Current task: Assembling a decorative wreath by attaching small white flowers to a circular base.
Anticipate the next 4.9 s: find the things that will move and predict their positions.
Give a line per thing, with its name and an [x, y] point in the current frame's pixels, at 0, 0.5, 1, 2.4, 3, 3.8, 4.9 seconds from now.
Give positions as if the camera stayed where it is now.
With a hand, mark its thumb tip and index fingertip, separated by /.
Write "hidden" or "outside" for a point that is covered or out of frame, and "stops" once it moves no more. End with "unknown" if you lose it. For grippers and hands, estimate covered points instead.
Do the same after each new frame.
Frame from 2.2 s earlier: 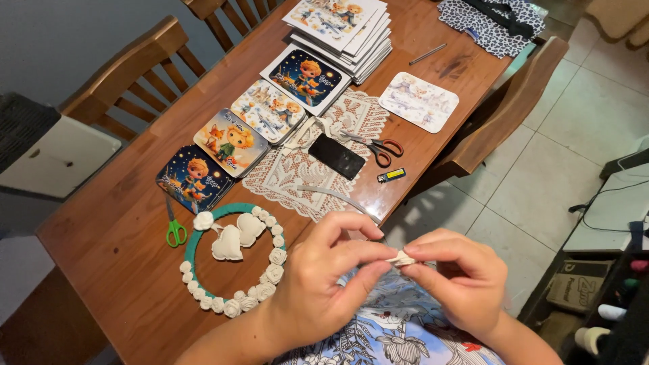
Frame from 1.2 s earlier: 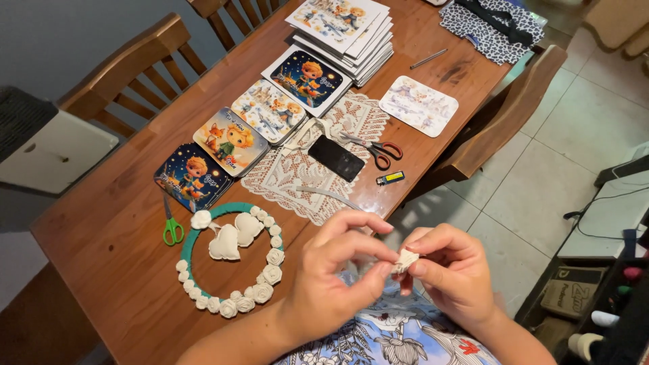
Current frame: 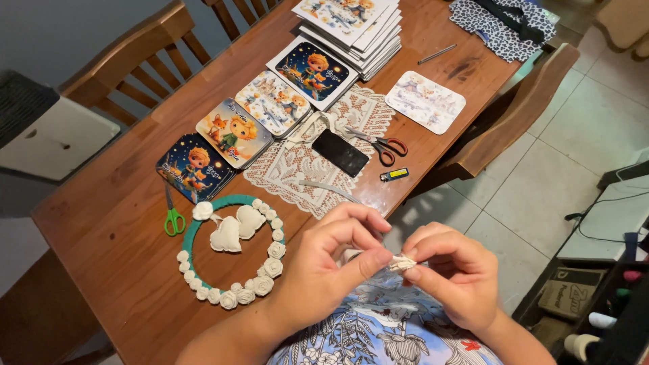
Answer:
white fabric flower: [402, 264] [409, 272] [413, 270] [410, 270] [417, 278] [416, 272] [409, 271]
left hand: [387, 255]/[378, 260] [401, 262]/[388, 268] [409, 280]/[405, 266] [390, 259]/[392, 260] [385, 283]/[407, 277] [401, 280]/[406, 267] [397, 261]/[394, 278]
right hand: [408, 270]/[412, 260] [416, 275]/[418, 264] [417, 272]/[422, 265] [425, 275]/[422, 263] [427, 278]/[423, 267] [431, 277]/[430, 265] [423, 274]/[420, 264]

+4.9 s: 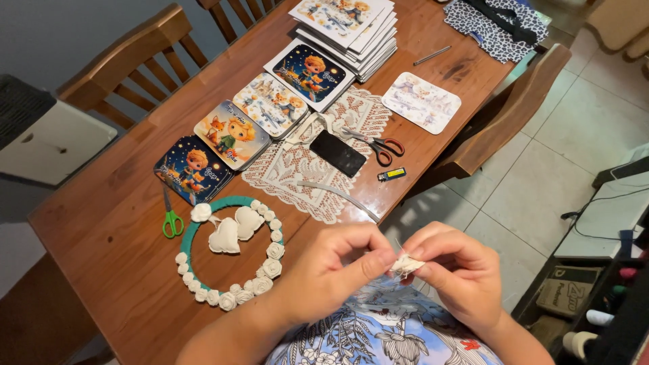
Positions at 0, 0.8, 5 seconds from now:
white fabric flower: [406, 266] [408, 256] [428, 241]
left hand: [393, 255]/[391, 272] [393, 252]/[400, 250] unknown
right hand: [419, 269]/[416, 259] [415, 258]/[417, 251] [437, 246]/[440, 244]

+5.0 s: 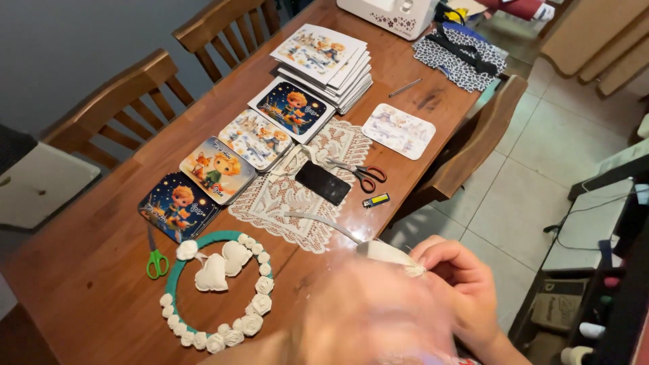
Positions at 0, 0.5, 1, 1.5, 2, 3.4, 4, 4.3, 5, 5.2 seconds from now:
white fabric flower: [411, 269] [406, 276] [401, 281] [401, 288] [405, 277] [391, 272] [386, 277] [388, 275] [386, 283] [388, 285]
right hand: [419, 273]/[422, 271] [415, 278]/[416, 273] [412, 283]/[413, 278] [409, 290]/[410, 284] [411, 282]/[414, 275] [401, 280]/[405, 269] [393, 285]/[390, 270] [394, 284]/[390, 272] [396, 290]/[394, 278] [401, 291]/[398, 278]

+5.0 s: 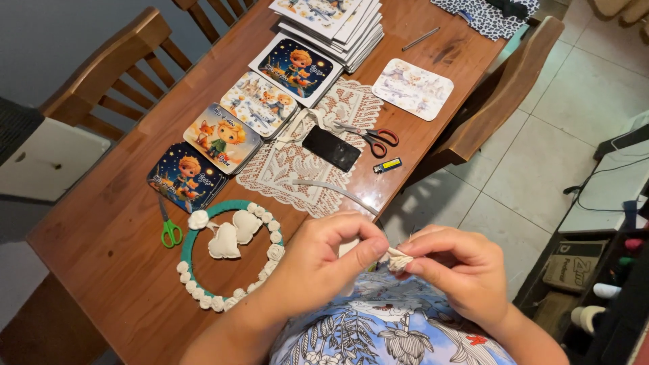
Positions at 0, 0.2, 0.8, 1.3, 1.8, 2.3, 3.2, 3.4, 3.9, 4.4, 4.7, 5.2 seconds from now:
white fabric flower: [398, 262] [400, 264] [405, 268] [405, 264] [391, 249] [358, 232] [291, 253] [296, 249] [296, 247] [305, 250] stops
black and yellow lighter: [387, 165] [387, 165] [387, 165] [387, 165] [387, 165] [387, 165] [372, 203] [370, 208] [382, 221] [394, 234] [391, 231] [390, 230]
left hand: [384, 243]/[383, 254] [389, 244]/[382, 262] [393, 264]/[398, 258] [395, 269]/[398, 260] [386, 258]/[385, 255] [356, 240]/[358, 223] [287, 258]/[287, 262] [294, 253]/[293, 254] [295, 253]/[295, 254] [301, 255]/[300, 260] stops
right hand: [409, 268]/[406, 255] [414, 270]/[412, 256] [415, 273]/[415, 258] [418, 279]/[411, 259] [400, 270]/[400, 248] [400, 234]/[410, 228] [375, 204]/[381, 190] [366, 219]/[375, 210] [386, 206]/[398, 202] [393, 221]/[388, 237] stops

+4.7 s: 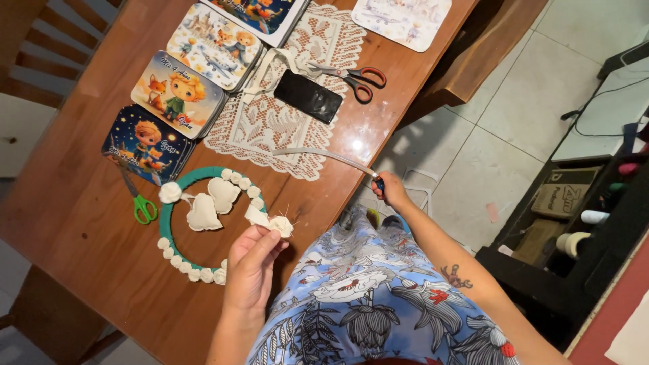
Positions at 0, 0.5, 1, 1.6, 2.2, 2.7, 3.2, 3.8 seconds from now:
white fabric flower: [281, 226] [284, 226] [283, 226] [283, 227] [283, 227] [283, 224] [274, 225] [268, 237]
black and yellow lighter: [379, 184] [379, 182] [378, 182] [377, 183] [377, 182] [375, 182] [356, 125] [339, 128]
translucent glue stick: [326, 154] [326, 154] [326, 154] [326, 154] [326, 154] [326, 154] [326, 154] [340, 175]
left hand: [277, 232]/[278, 236] [279, 232]/[280, 235] [278, 233]/[280, 235] [278, 234]/[281, 234] [279, 233]/[278, 235] [278, 230]/[278, 235] [273, 228]/[271, 230] [264, 245]/[265, 243]
right hand: [380, 175]/[374, 188] [383, 172]/[372, 187] [383, 173]/[372, 187] [383, 172]/[372, 189] [382, 172]/[372, 189] [381, 176]/[380, 188] [352, 134]/[357, 119] [341, 156]/[346, 156]

